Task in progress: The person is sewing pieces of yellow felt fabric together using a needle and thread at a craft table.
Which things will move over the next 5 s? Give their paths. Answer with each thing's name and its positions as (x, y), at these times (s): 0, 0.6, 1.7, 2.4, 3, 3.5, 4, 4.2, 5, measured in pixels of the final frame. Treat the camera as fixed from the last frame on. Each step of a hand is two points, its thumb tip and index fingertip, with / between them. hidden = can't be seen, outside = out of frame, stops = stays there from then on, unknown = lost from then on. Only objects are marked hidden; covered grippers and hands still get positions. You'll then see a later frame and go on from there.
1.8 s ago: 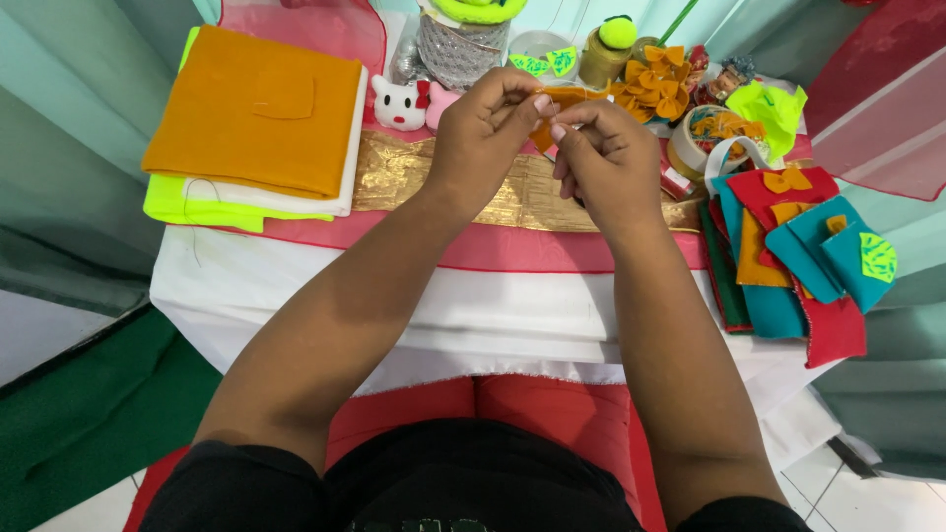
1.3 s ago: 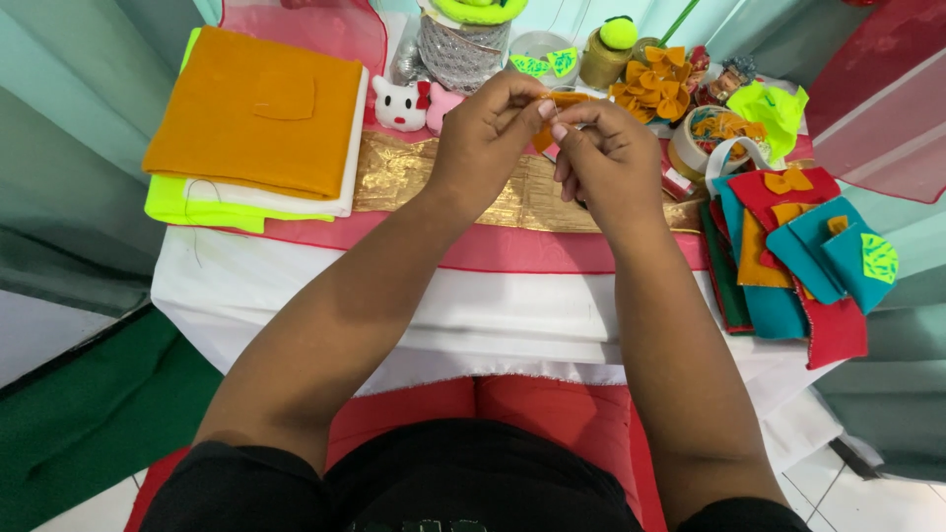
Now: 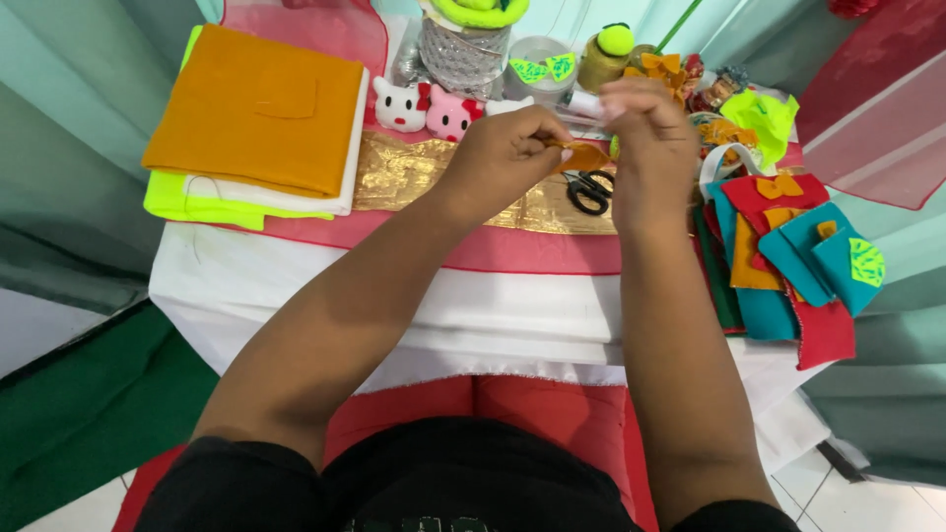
small yellow felt piece: (581, 155) (587, 172) (589, 192) (597, 182) (572, 167) (553, 111) (551, 122) (550, 122) (549, 131)
sewing needle with white thread: (606, 100) (709, 73) (686, 74) (716, 76) (748, 132) (573, 104) (542, 122) stops
left hand: (558, 154)/(570, 149) (573, 162)/(576, 157) (581, 173)/(589, 159) (578, 169)/(581, 165) (550, 138)/(573, 134) (536, 96)/(537, 89) (544, 107)/(546, 103) stops
right hand: (605, 105)/(605, 112) (720, 74)/(713, 66) (700, 78)/(694, 70) (735, 79)/(727, 72) (770, 140)/(762, 131) (583, 105)/(569, 100) (551, 122)/(549, 137) (553, 125)/(549, 133) (553, 124)/(545, 127)

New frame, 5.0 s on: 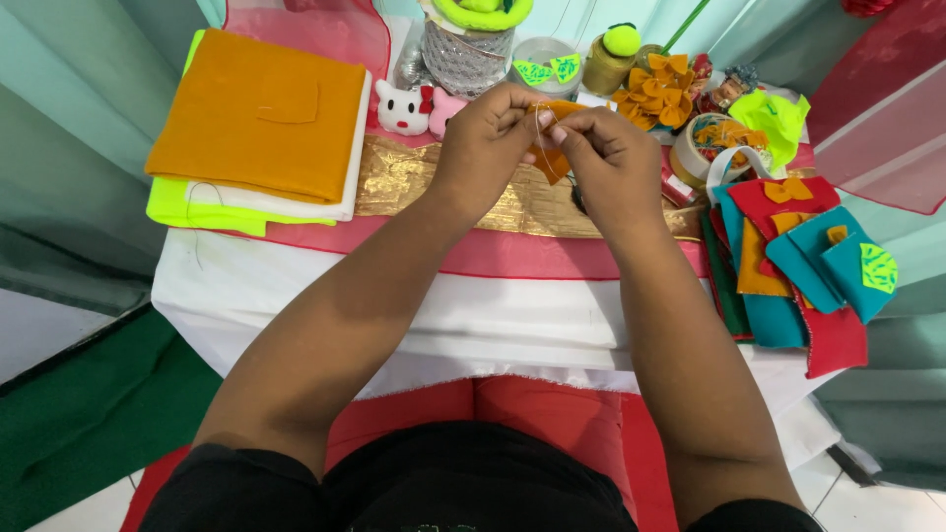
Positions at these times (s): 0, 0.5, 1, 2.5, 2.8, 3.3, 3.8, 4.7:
small yellow felt piece: (553, 136) (554, 131) (552, 138) (558, 144) (560, 138) (556, 134) (556, 134) (561, 110)
sewing needle with white thread: (550, 126) (553, 125) (555, 124) (590, 114) (593, 117) (555, 132) (553, 132) (546, 124)
left hand: (550, 115)/(552, 113) (550, 119)/(555, 119) (547, 117)/(555, 112) (555, 118)/(555, 107) (551, 110)/(552, 109) (557, 118)/(557, 122) (555, 123)/(555, 123) (530, 121)/(550, 107)
right hand: (557, 129)/(549, 132) (557, 129)/(550, 136) (562, 131)/(557, 140) (595, 118)/(588, 134) (600, 114)/(598, 127) (565, 135)/(561, 146) (562, 137)/(556, 147) (553, 131)/(548, 138)

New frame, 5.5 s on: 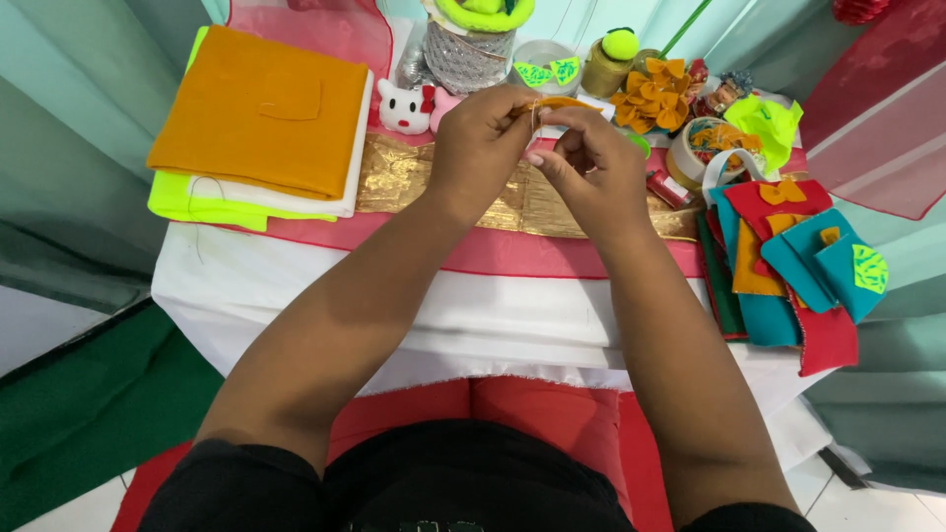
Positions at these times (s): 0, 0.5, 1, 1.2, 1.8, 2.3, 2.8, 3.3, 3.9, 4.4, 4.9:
small yellow felt piece: (559, 103) (556, 105) (584, 158) (597, 180) (599, 189) (600, 193) (554, 112) (563, 115) stops
sewing needle with white thread: (535, 121) (537, 119) (577, 120) (648, 94) (668, 89) (658, 87) (582, 157) (557, 129) stops
left hand: (527, 116)/(545, 105) (534, 116)/(548, 111) (555, 161)/(583, 158) (578, 180)/(585, 175) (584, 187)/(588, 176) (585, 193)/(590, 180) (535, 106)/(540, 113) (557, 121)/(558, 115) (552, 125)/(559, 113) (553, 127)/(557, 130) (552, 126)/(559, 130)
right hand: (528, 153)/(543, 121) (541, 141)/(548, 125) (581, 117)/(577, 127) (650, 89)/(644, 105) (655, 94)/(651, 97) (648, 90)/(644, 92) (578, 165)/(576, 172) (558, 137)/(557, 147) (560, 135)/(558, 148) stops

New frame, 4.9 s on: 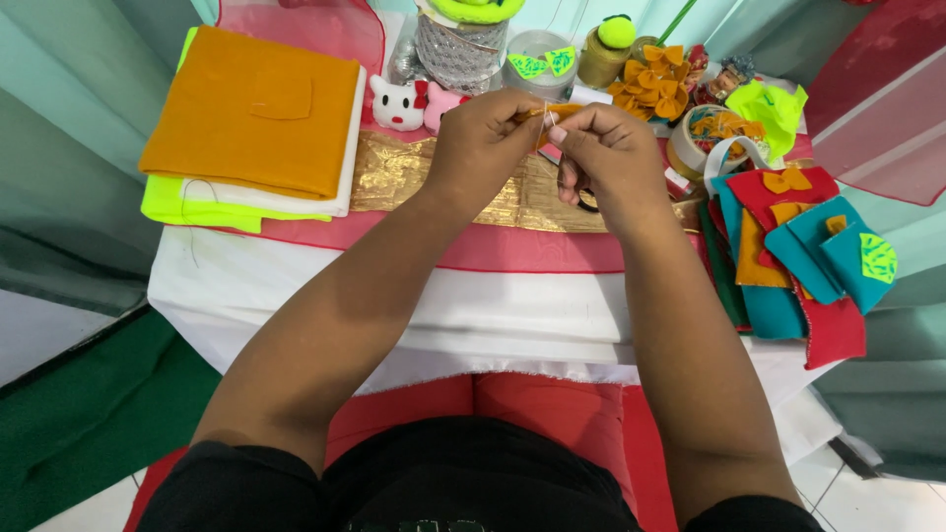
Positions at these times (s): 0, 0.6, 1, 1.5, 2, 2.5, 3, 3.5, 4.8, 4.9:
small yellow felt piece: (560, 111) (561, 112) (561, 113) (562, 120) (588, 187) (591, 182) (594, 184) (596, 185) (552, 102) (539, 91)
sewing needle with white thread: (550, 123) (552, 123) (552, 121) (554, 111) (589, 116) (629, 92) (647, 82) (638, 82) (575, 122) (574, 124)
left hand: (545, 118)/(552, 122) (540, 122)/(552, 121) (538, 123)/(542, 133) (546, 126)/(557, 129) (571, 177)/(582, 172) (579, 175)/(580, 169) (582, 177)/(584, 173) (584, 181)/(585, 174) (537, 103)/(545, 97) (524, 90)/(531, 79)
right hand: (554, 130)/(557, 144) (555, 130)/(558, 145) (554, 127)/(559, 144) (560, 123)/(572, 106) (591, 106)/(595, 116) (635, 86)/(643, 98) (655, 82)/(654, 79) (643, 82)/(644, 77) (570, 130)/(565, 114) (574, 128)/(575, 119)

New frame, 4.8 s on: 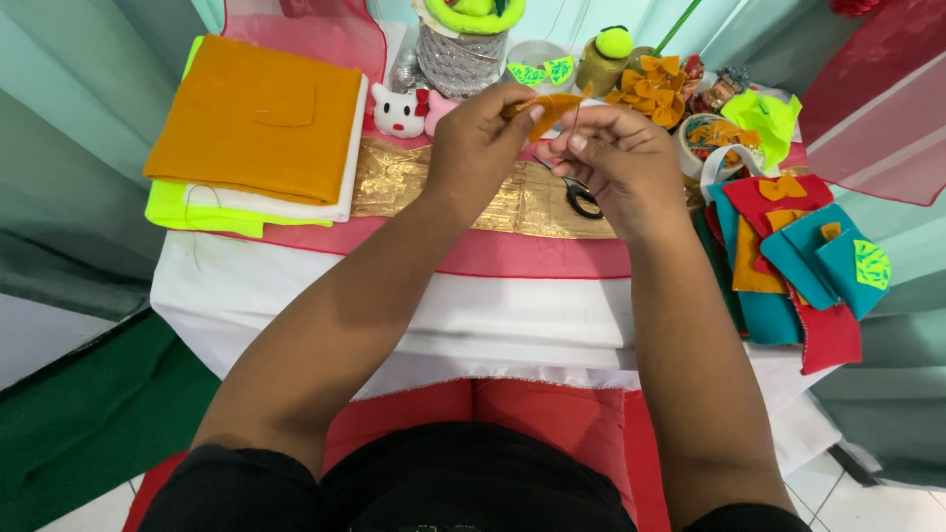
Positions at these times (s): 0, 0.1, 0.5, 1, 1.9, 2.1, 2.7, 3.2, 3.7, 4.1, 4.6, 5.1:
small yellow felt piece: (551, 111) (539, 99) (542, 109) (549, 164) (551, 175) (544, 161) (558, 180) (543, 154) (540, 163) (551, 177) (553, 179) (554, 184)
sewing needle with white thread: (573, 130) (573, 132) (601, 117) (554, 201) (538, 227) (534, 247) (546, 238) (463, 333) (571, 244) (552, 202) (542, 201) (540, 202)
left hand: (537, 111)/(544, 106) (524, 99)/(531, 88) (527, 108)/(532, 103) (526, 172)/(529, 158) (531, 188)/(533, 172) (523, 186)/(528, 168) (543, 204)/(551, 193) (536, 183)/(528, 169) (518, 172)/(520, 163) (528, 186)/(535, 172) stops
right hand: (569, 138)/(564, 122) (572, 136)/(574, 127) (606, 122)/(605, 114) (564, 214)/(556, 203) (546, 230)/(542, 235) (535, 252)/(534, 256) (550, 242)/(547, 243) (465, 350)/(456, 344) (580, 255)/(571, 251) (559, 209)/(557, 202) (546, 210)/(541, 204) (545, 213)/(540, 205)

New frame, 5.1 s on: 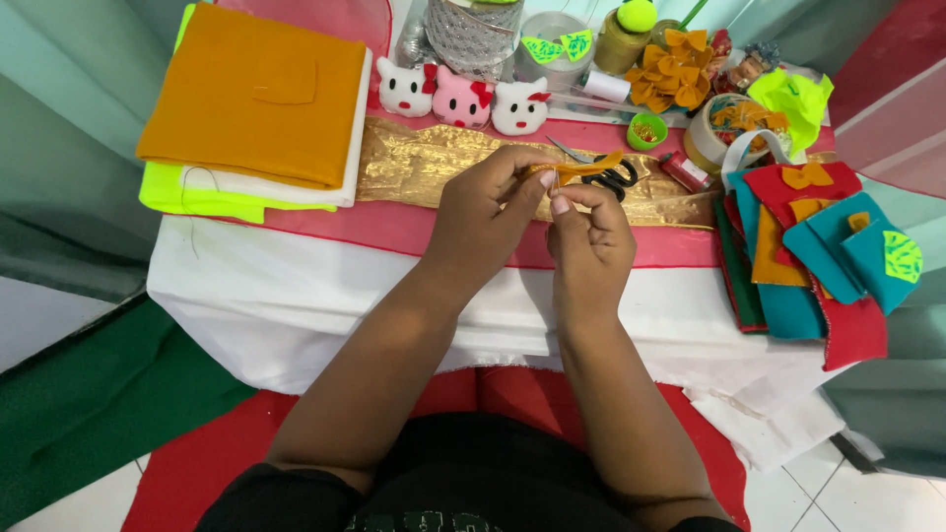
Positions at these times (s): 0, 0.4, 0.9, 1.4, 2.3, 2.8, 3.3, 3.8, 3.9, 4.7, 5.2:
small yellow felt piece: (573, 170) (575, 170) (578, 172) (583, 164) (585, 164) (594, 183) (588, 167) (588, 168) (588, 167) (586, 163) (556, 148)
sewing needle with white thread: (556, 188) (554, 187) (557, 188) (561, 187) (577, 202) (632, 188) (665, 257) (690, 294) (691, 294) (664, 261) (535, 258)
left hand: (544, 172)/(555, 163) (541, 173)/(550, 171) (546, 172)/(554, 172) (551, 172)/(563, 170) (546, 174)/(558, 165) (556, 189)/(570, 184) (558, 187)/(569, 171) (553, 198)/(573, 179) (553, 198)/(574, 180) (553, 182)/(565, 165) (524, 165)/(532, 149)
right hand: (561, 199)/(556, 191) (560, 200)/(555, 191) (561, 196)/(557, 191) (567, 200)/(559, 193) (576, 200)/(606, 184) (643, 187)/(641, 183) (681, 261)/(678, 246) (691, 303)/(699, 292) (692, 302)/(698, 289) (671, 270)/(662, 254) (543, 269)/(538, 249)

